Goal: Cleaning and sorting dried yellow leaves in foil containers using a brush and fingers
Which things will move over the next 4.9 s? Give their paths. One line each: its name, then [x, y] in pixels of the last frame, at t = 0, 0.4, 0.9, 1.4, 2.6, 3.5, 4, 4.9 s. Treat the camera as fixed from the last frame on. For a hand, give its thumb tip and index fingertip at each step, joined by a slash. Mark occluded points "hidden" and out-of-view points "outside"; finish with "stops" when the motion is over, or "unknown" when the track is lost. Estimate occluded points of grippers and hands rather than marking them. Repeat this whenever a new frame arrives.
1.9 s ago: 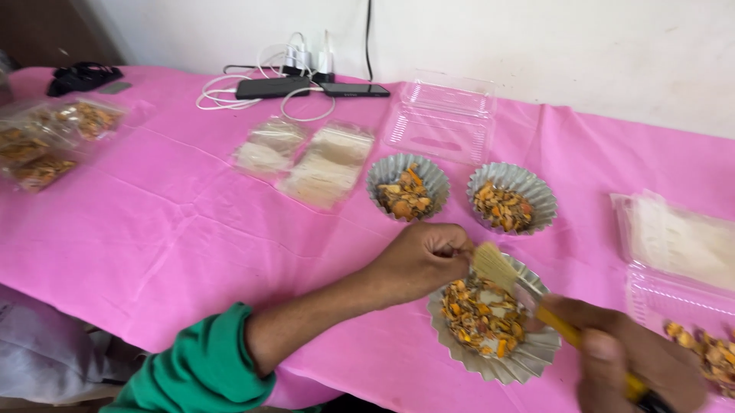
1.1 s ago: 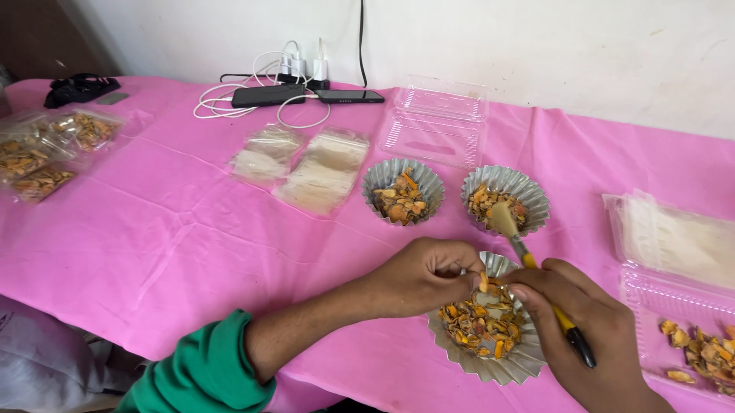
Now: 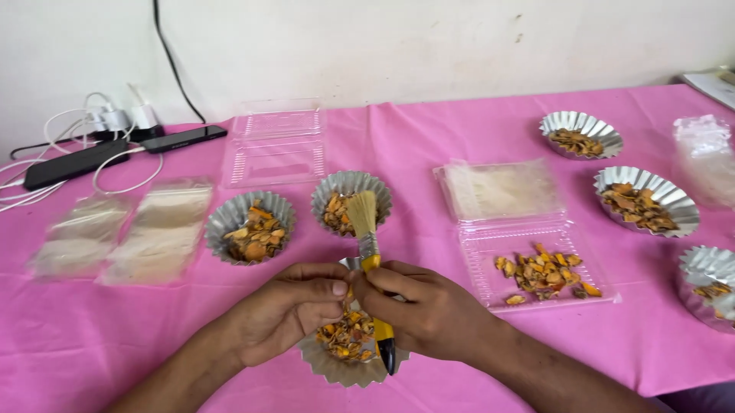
yellow-handled paintbrush: [374, 275] [372, 278] [425, 277] [417, 291] [391, 259] [609, 192] [362, 241] [374, 268]
small dried yellow leaf piece: [349, 291] [351, 295] [338, 264] [335, 266] [361, 289] [567, 226] hidden hidden
left hand: [348, 293]/[354, 288] [348, 297]/[352, 294] [337, 269]/[323, 286] [336, 270]/[330, 291] [345, 306]/[352, 310] [332, 285]/[337, 283] [335, 287]/[342, 286] [341, 299]/[329, 321]
right hand: [386, 292]/[353, 288] [367, 316]/[352, 288] [430, 292]/[398, 272] [418, 305]/[389, 285] [371, 295]/[371, 288] [583, 213]/[579, 218] [365, 268]/[349, 270] [369, 309]/[354, 293]

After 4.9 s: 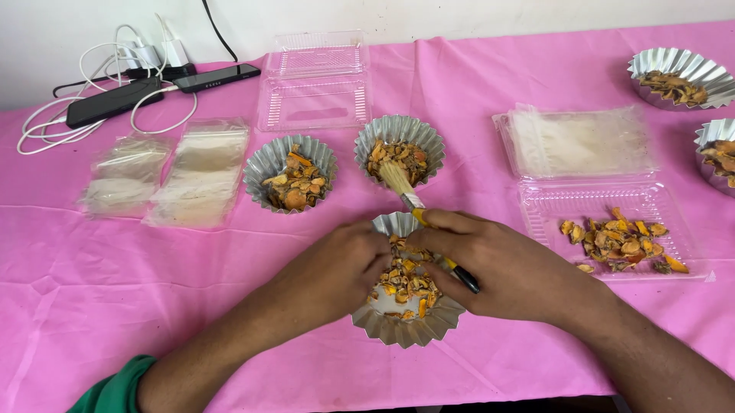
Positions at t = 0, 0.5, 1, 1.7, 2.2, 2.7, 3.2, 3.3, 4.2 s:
yellow-handled paintbrush: [427, 225] [423, 230] [422, 230] [436, 225] [423, 241] [483, 239] [462, 262] [457, 274] [488, 246]
small dried yellow leaf piece: hidden hidden hidden [412, 260] [401, 244] [389, 234] [377, 226] [379, 225] [360, 218]
left hand: [386, 256]/[373, 278] [385, 268]/[375, 277] [368, 303]/[396, 307] [408, 260]/[415, 270] [396, 245]/[398, 242] [384, 232]/[369, 248] [376, 237]/[359, 245] [375, 240]/[360, 245] [363, 228]/[365, 241]
right hand: [420, 269]/[403, 251] [416, 268]/[396, 253] [415, 268]/[399, 264] [415, 264]/[414, 259] [419, 274]/[418, 267] [477, 249]/[471, 205] [458, 277]/[438, 249] [453, 279]/[433, 264] [489, 255]/[466, 235]

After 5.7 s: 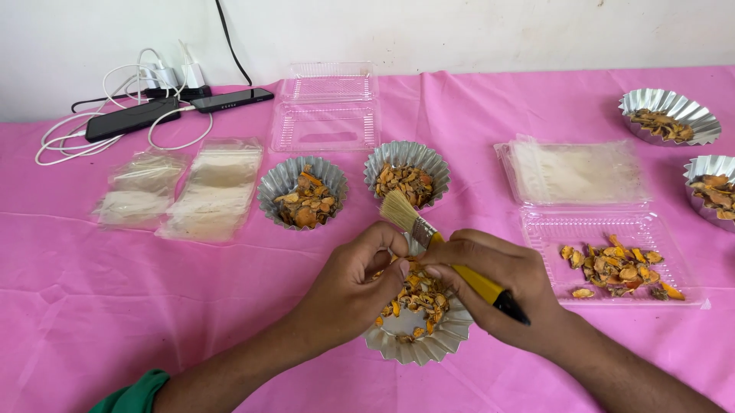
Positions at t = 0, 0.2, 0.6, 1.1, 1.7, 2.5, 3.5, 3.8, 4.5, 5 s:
yellow-handled paintbrush: [451, 255] [448, 257] [473, 253] [489, 293] [486, 290] [487, 225] [508, 214] [458, 240] [448, 253] [455, 252]
small dried yellow leaf piece: [411, 263] [413, 265] [408, 261] [387, 238] [391, 237] [452, 238] hidden hidden hidden hidden
left hand: [406, 264]/[406, 266] [411, 272]/[405, 282] [398, 275]/[392, 277] [383, 263]/[373, 261] [383, 258]/[375, 262] [420, 272]/[411, 268] [397, 289]/[385, 308] [403, 293]/[392, 304] [416, 281]/[407, 290] [421, 276]/[413, 286]
right hand: [434, 273]/[417, 258] [434, 271]/[417, 260] [450, 261]/[440, 247] [474, 294]/[456, 275] [474, 295]/[454, 275] [456, 249]/[450, 243] [482, 237]/[477, 234] [442, 266]/[434, 259] [422, 293]/[418, 276] [432, 271]/[426, 275]

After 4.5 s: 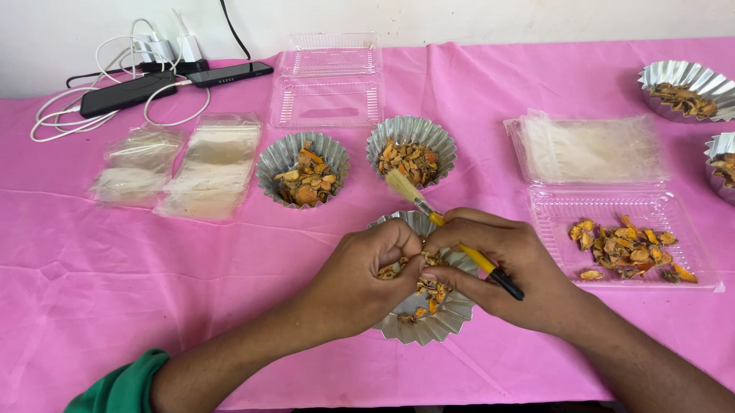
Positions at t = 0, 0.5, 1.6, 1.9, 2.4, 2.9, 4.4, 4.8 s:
yellow-handled paintbrush: [454, 234] [462, 233] [538, 245] [523, 274] [520, 270] [501, 269] [514, 229] [450, 235]
small dried yellow leaf piece: [424, 254] [431, 248] [402, 225] [399, 220] [397, 221] [395, 222] [398, 227] [418, 260]
left hand: [420, 263]/[410, 272] [424, 257]/[416, 268] [395, 239]/[380, 247] [391, 237]/[379, 241] [390, 244]/[377, 246] [394, 240]/[382, 245] [391, 250]/[382, 251] [409, 261]/[401, 272]
right hand: [425, 275]/[421, 258] [437, 253]/[430, 257] [541, 246]/[536, 211] [509, 275]/[495, 252] [513, 270]/[501, 241] [490, 270]/[476, 243] [509, 232]/[481, 225] [434, 265]/[421, 248]

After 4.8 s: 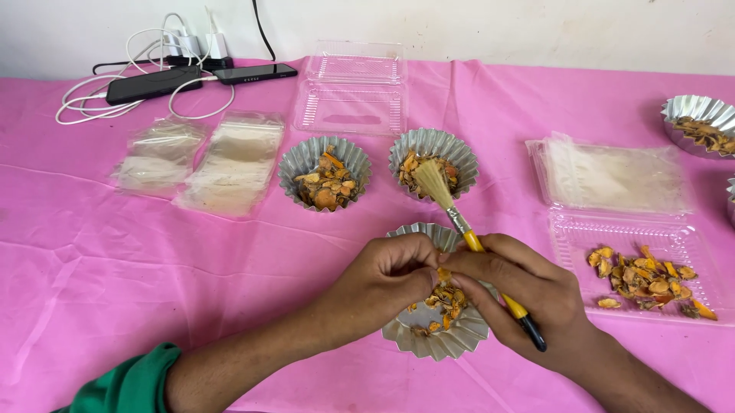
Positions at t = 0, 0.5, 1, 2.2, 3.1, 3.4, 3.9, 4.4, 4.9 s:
yellow-handled paintbrush: [479, 252] [486, 263] [576, 273] [509, 262] [633, 221] [648, 191] [498, 234] [491, 247] [493, 249]
small dried yellow leaf piece: [443, 275] [451, 274] [433, 244] [458, 262] hidden hidden hidden hidden hidden
left hand: [432, 275]/[424, 286] [443, 281]/[436, 294] [429, 253]/[407, 268] [448, 279]/[439, 296] [397, 273]/[393, 262] [395, 278]/[392, 269] [394, 294]/[393, 262] [393, 284]/[388, 286] [399, 286]/[393, 270]
right hand: [460, 282]/[448, 263] [458, 283]/[455, 264] [577, 275]/[590, 233] [500, 286]/[464, 260] [622, 240]/[616, 233] [631, 202]/[623, 202] [499, 263]/[474, 241] [491, 270]/[468, 259] [493, 275]/[468, 260]

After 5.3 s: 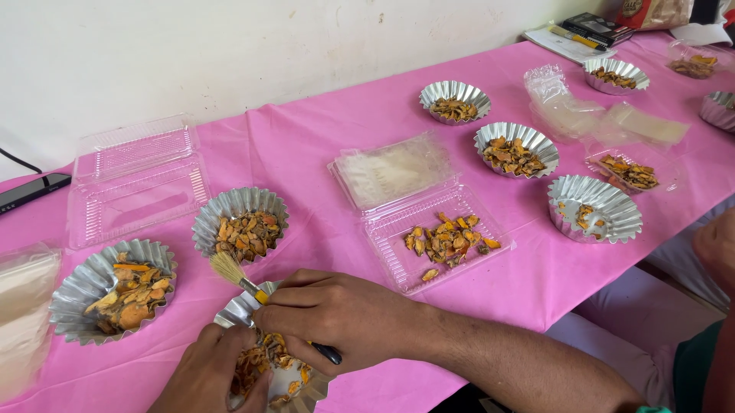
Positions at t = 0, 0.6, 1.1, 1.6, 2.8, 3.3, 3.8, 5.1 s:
yellow-handled paintbrush: [273, 306] [274, 306] [274, 306] [277, 308] [277, 311] [275, 312] [275, 312] [283, 281]
left hand: [268, 379]/[256, 335] [262, 368]/[251, 366] [266, 367]/[250, 368] [261, 359]/[252, 368] [259, 353]/[247, 368] [261, 349]/[245, 369] [268, 351]/[255, 361] [265, 359]/[265, 314]
right hand: [281, 328]/[255, 327] [282, 327]/[253, 326] [283, 328]/[252, 324] [283, 328]/[249, 324] [281, 331]/[250, 326] [278, 335]/[249, 325] [278, 335]/[249, 327] [285, 305]/[259, 278]

